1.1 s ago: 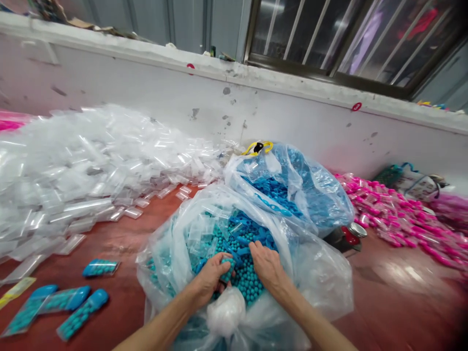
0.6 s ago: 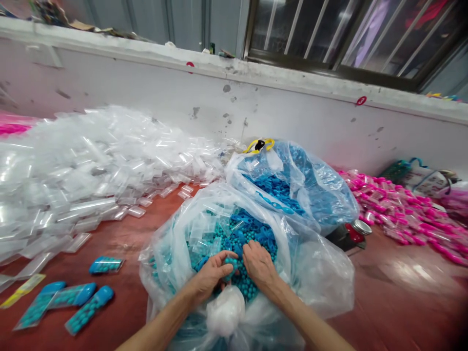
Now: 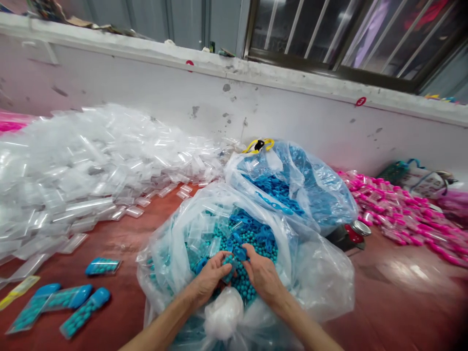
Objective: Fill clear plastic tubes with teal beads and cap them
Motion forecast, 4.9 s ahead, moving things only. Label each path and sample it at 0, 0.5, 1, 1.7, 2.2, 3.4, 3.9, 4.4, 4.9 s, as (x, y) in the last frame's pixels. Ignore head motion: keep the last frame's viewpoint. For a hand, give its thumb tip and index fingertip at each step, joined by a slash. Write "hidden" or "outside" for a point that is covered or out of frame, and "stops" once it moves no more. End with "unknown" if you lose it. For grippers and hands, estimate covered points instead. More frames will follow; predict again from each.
clear plastic bead tube: (229, 264) (230, 266) (229, 272) (231, 278) (229, 273) hidden (106, 270) stops
clear plastic bead tube: hidden hidden hidden hidden hidden hidden hidden (226, 262) (239, 256)
blue tube cap: (240, 253) (240, 260) (233, 260) (236, 266) (233, 262) hidden (93, 275) stops
left hand: (235, 263)/(235, 259) (238, 268)/(239, 257) (236, 264)/(238, 252) (241, 270)/(241, 259) (235, 266)/(234, 255) unknown
right hand: (247, 261)/(242, 251) (244, 263)/(238, 258) (247, 273)/(233, 268) (245, 275)/(232, 269) (242, 260)/(243, 248) (228, 267)/(221, 262) (222, 250)/(219, 243) (253, 263)/(247, 260) (256, 261)/(250, 259)

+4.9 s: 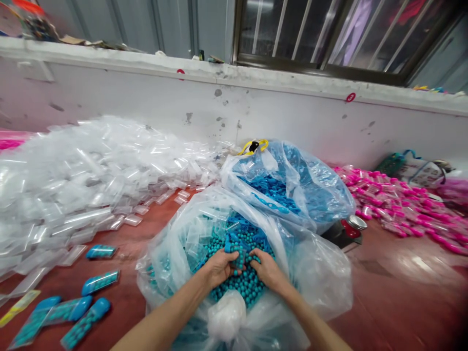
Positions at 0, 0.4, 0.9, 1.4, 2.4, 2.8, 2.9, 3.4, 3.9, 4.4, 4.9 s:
clear plastic bead tube: (237, 258) (229, 238) (222, 243) (229, 258) (232, 269) (230, 272) (230, 274) (230, 277) (230, 272) (230, 268) (232, 277)
blue tube cap: hidden hidden (232, 260) (243, 255) (239, 257) (234, 260) (233, 262) (234, 265) (233, 260) (232, 257) (231, 263)
left hand: (242, 254)/(241, 253) (237, 236)/(235, 232) (227, 234)/(226, 236) (237, 253)/(236, 251) (240, 263)/(237, 266) (239, 262)/(237, 255) (239, 263)/(237, 255) (239, 269)/(238, 257) (236, 264)/(233, 256) (235, 262)/(232, 250) (239, 263)/(237, 259)
right hand: (254, 262)/(248, 261) (229, 273)/(222, 276) (232, 268)/(230, 265) (250, 262)/(243, 254) (247, 267)/(236, 255) (248, 270)/(236, 260) (248, 270)/(235, 261) (245, 268)/(236, 260) (244, 269)/(238, 258) (235, 274)/(235, 255) (225, 293)/(230, 257)

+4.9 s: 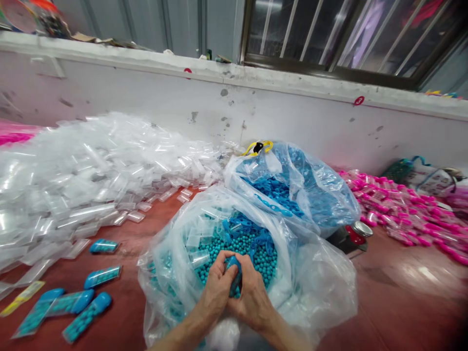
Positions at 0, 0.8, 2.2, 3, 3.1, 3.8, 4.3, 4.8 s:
clear plastic bead tube: (234, 278) (127, 246) stops
clear plastic bead tube: hidden hidden (238, 254) (241, 249) (241, 253) (239, 265) (237, 268) (236, 260)
blue tube cap: (233, 263) (120, 243) stops
blue tube cap: hidden hidden hidden (254, 260) (253, 254) (242, 255) (238, 258) (239, 250)
left hand: (240, 264)/(238, 259) (160, 252)/(160, 236) (244, 249)/(243, 250) (247, 244)/(245, 247) (245, 246)/(244, 248) (249, 262)/(246, 251) (245, 260)/(243, 253) (243, 258)/(239, 241)
right hand: (225, 293)/(231, 257) (209, 264)/(201, 258) (257, 264)/(247, 258) (259, 261)/(251, 258) (258, 257)/(249, 251) (250, 256)/(240, 257) (250, 269)/(240, 258) (238, 269)/(238, 242)

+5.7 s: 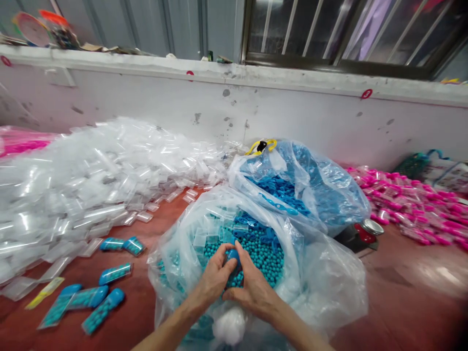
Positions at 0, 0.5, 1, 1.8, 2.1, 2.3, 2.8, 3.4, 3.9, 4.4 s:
clear plastic bead tube: (233, 263) (224, 272) (126, 252) stops
clear plastic bead tube: hidden hidden hidden hidden hidden (240, 264) (250, 254) (244, 262) (241, 266) (242, 266)
blue tube cap: (233, 253) (223, 258) (132, 245) (132, 254) stops
blue tube cap: hidden hidden hidden hidden hidden hidden (264, 255) (251, 252) (248, 256) (246, 256)
right hand: (227, 292)/(235, 243) (219, 288)/(222, 249) (210, 266)/(207, 264) (245, 247)/(246, 242) (244, 248)/(242, 248) (257, 248)/(256, 249) (262, 259)/(260, 256) (255, 256)/(253, 255) (260, 260)/(251, 258) (256, 256)/(251, 265)

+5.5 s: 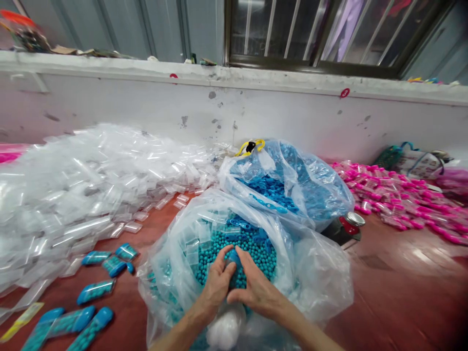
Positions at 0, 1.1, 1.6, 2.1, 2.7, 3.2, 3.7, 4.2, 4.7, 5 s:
clear plastic bead tube: (233, 268) (128, 259) (123, 277) stops
blue tube cap: (233, 255) (134, 252) (131, 268) stops
blue tube cap: hidden hidden hidden hidden hidden (242, 255) (238, 254) (234, 253) (235, 255) (232, 256)
left hand: (239, 261)/(235, 248) (147, 257)/(153, 243) (217, 274)/(224, 274) (243, 264)/(239, 262) (231, 255)/(231, 257) (229, 254)/(228, 254) (233, 255)/(231, 257) (233, 256)/(231, 259) (236, 256)/(235, 248) (236, 262)/(230, 247)
right hand: (232, 288)/(234, 250) (225, 277)/(221, 275) (266, 284)/(262, 268) (252, 266)/(243, 260) (238, 246)/(237, 245) (254, 257)/(248, 255) (248, 256)/(241, 246) (240, 257)/(231, 250) (239, 257)/(230, 256) (240, 260)/(240, 273)

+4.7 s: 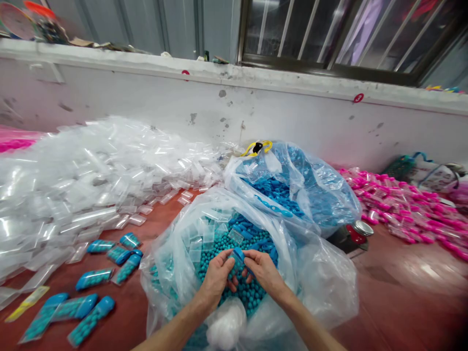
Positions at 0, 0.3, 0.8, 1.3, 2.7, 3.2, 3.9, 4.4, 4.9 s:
clear plastic bead tube: (234, 267) (231, 269) (231, 270) (233, 273) (232, 276) (233, 275) (123, 282) stops
blue tube cap: (238, 255) (235, 257) (234, 260) (236, 263) (232, 261) (233, 265) (134, 272) stops
left hand: (239, 257)/(237, 249) (239, 263)/(233, 247) (237, 265)/(233, 249) (236, 267)/(236, 252) (238, 264)/(237, 258) (233, 267)/(236, 262) (222, 242)/(230, 235) (240, 248)/(242, 248) (240, 259)/(243, 260)
right hand: (242, 258)/(233, 257) (243, 261)/(243, 275) (243, 265)/(247, 281) (244, 267)/(248, 283) (228, 290)/(230, 255) (229, 291)/(229, 261) (257, 248)/(252, 248) (258, 257)/(256, 259) (260, 248)/(253, 246)

